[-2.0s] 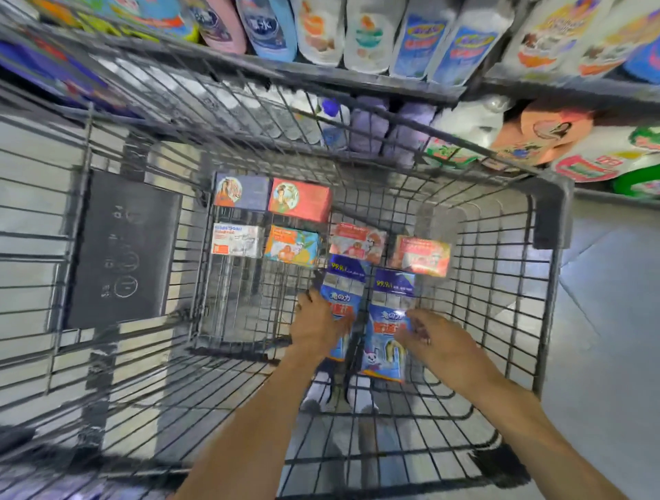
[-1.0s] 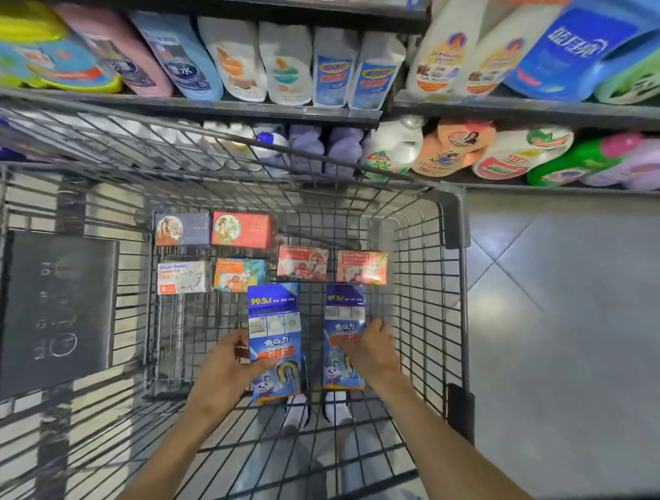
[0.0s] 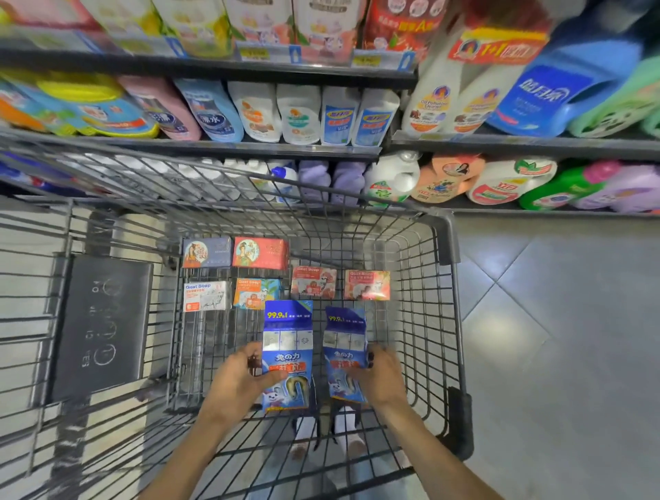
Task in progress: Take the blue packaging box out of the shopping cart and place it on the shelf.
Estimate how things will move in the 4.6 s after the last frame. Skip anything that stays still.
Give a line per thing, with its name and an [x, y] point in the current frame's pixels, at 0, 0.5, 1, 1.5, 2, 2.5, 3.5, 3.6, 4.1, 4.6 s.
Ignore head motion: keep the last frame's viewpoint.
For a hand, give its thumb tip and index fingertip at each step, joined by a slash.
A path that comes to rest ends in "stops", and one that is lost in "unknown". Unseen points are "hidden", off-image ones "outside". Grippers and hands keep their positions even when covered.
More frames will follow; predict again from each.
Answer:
blue drain cleaner box: [288, 355] [309, 305] hidden hidden hidden hidden hidden hidden hidden hidden
blue drain cleaner box: [345, 354] [426, 315] hidden hidden hidden hidden hidden hidden hidden hidden
left hand: [284, 375]/[276, 357] [307, 333]/[275, 286] unknown
right hand: [348, 367]/[355, 351] [422, 351]/[438, 320] unknown

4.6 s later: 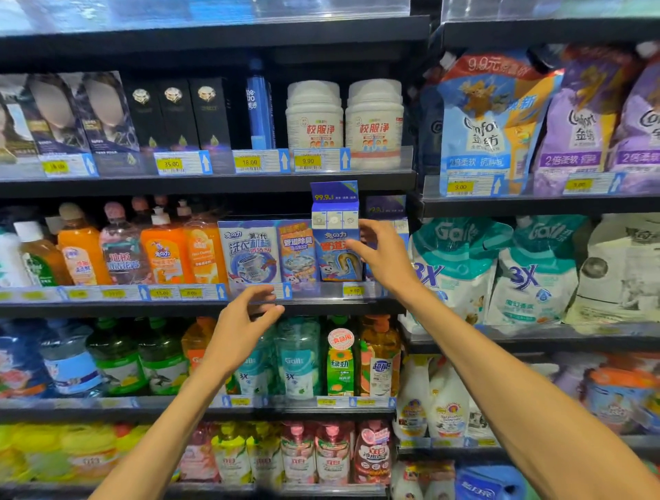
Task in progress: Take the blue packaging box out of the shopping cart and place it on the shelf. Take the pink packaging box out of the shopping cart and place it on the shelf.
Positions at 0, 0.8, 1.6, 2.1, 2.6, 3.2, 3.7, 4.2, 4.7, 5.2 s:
blue drain cleaner box: [336, 231] [345, 244] [344, 251] stops
left hand: [280, 307]/[274, 288] [292, 316]/[289, 299] [299, 364]/[299, 351] outside outside outside outside outside outside outside
right hand: [348, 240]/[358, 222] [357, 251]/[368, 237] [359, 307]/[361, 299] outside outside outside outside outside outside outside

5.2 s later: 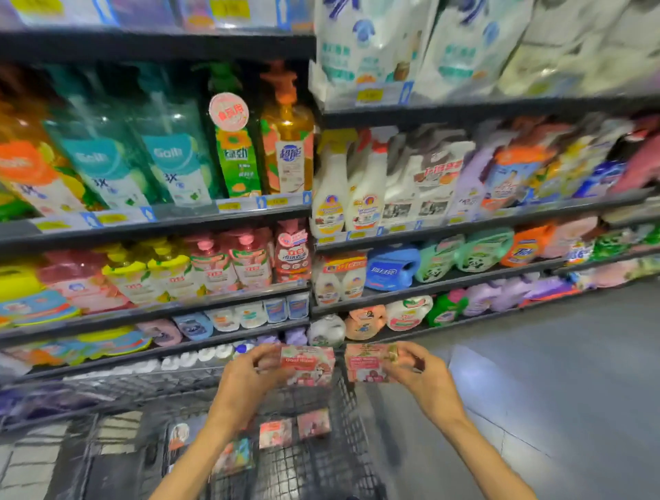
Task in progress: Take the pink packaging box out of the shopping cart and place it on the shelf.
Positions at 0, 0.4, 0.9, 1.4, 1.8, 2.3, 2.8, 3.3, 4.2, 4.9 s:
pink and white goat soap box: [307, 365] [498, 302] outside outside outside outside outside outside outside outside
pink and orange goat soap box: [370, 363] [605, 331] outside outside outside outside outside outside outside outside
left hand: [296, 371]/[285, 347] [470, 314]/[470, 279] outside outside outside outside outside outside outside outside
right hand: [387, 371]/[390, 354] [637, 358]/[645, 328] outside unknown

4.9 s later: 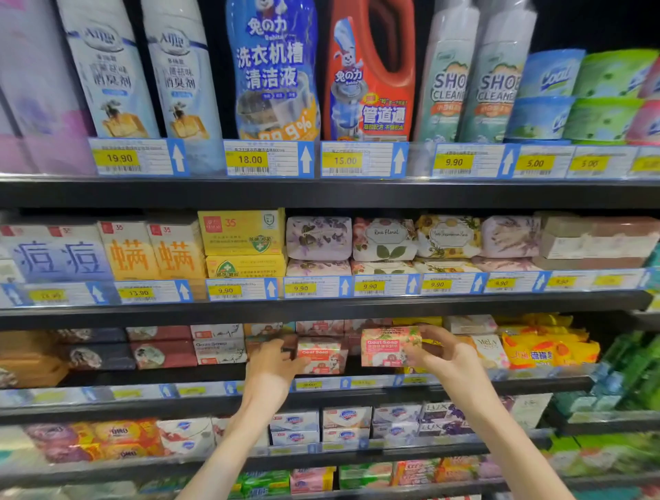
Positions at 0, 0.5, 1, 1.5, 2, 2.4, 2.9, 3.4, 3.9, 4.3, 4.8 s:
pink and orange goat soap box: [391, 347] [377, 345] [368, 347] [367, 353] [360, 365] [360, 365] hidden hidden hidden hidden hidden
left hand: [309, 355]/[286, 341] [307, 352]/[286, 350] [306, 351]/[287, 349] [307, 353]/[290, 349] [264, 368]/[249, 357] outside unknown
right hand: [406, 346]/[414, 326] [393, 343]/[402, 326] [384, 344]/[396, 327] [385, 353]/[393, 336] [323, 368]/[328, 355] outside/[103, 475] unknown

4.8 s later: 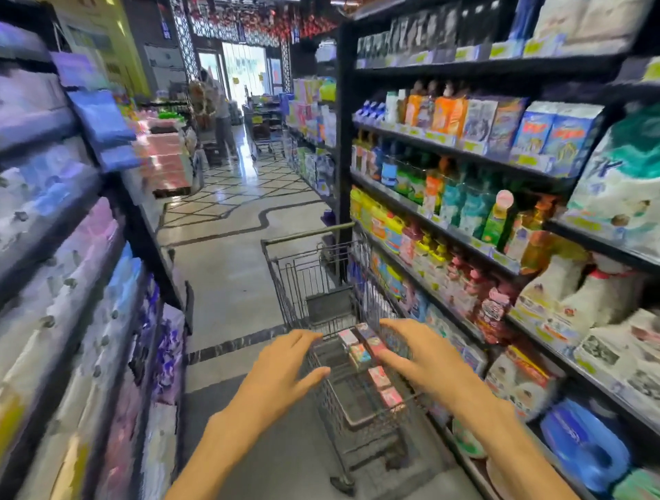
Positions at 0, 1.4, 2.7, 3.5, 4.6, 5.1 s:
pink and white goat soap box: [379, 376] [379, 376] [373, 354] [367, 353] [578, 405] hidden
pink and orange goat soap box: [392, 398] [392, 398] [394, 399] [386, 398] outside hidden
left hand: [332, 368]/[323, 334] [385, 351]/[384, 349] [369, 354]/[371, 348] [362, 352]/[367, 346] [552, 390]/[579, 380] unknown
right hand: [377, 350]/[380, 318] [405, 332]/[416, 333] [392, 383]/[412, 401] [387, 392]/[398, 392] outside unknown

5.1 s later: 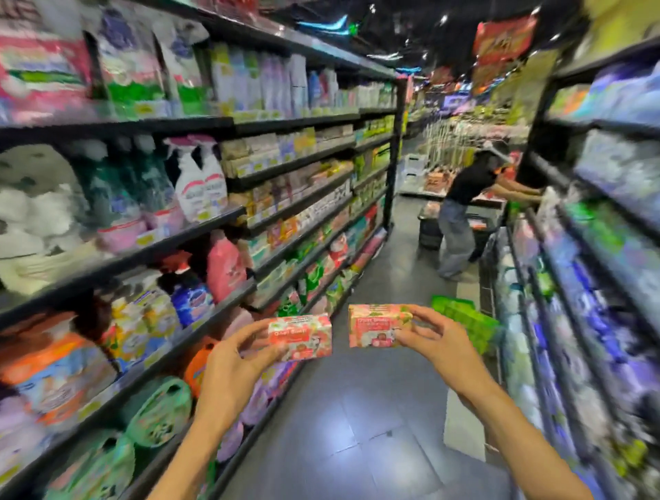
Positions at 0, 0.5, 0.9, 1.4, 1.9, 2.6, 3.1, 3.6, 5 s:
pink and white goat soap box: [300, 337] [383, 225] [404, 194] [402, 166] [367, 154] [332, 162] [319, 167] [317, 167] [321, 163]
pink and orange goat soap box: [379, 326] [435, 228] [443, 197] [427, 166] [383, 155] [344, 156] [336, 161] [325, 164] [328, 159]
left hand: [283, 352]/[276, 329] [373, 227]/[369, 215] [398, 195]/[395, 186] [398, 167]/[395, 160] [364, 156]/[361, 150] [328, 166]/[319, 164] [314, 170]/[307, 171] [311, 172]/[307, 175] [322, 176]/[316, 174]
right hand: [399, 338]/[400, 313] [447, 236]/[449, 223] [452, 202]/[454, 194] [434, 169]/[434, 162] [388, 157]/[387, 152] [346, 156]/[342, 152] [339, 161]/[334, 158] [329, 163]/[325, 162] [330, 170]/[328, 170]

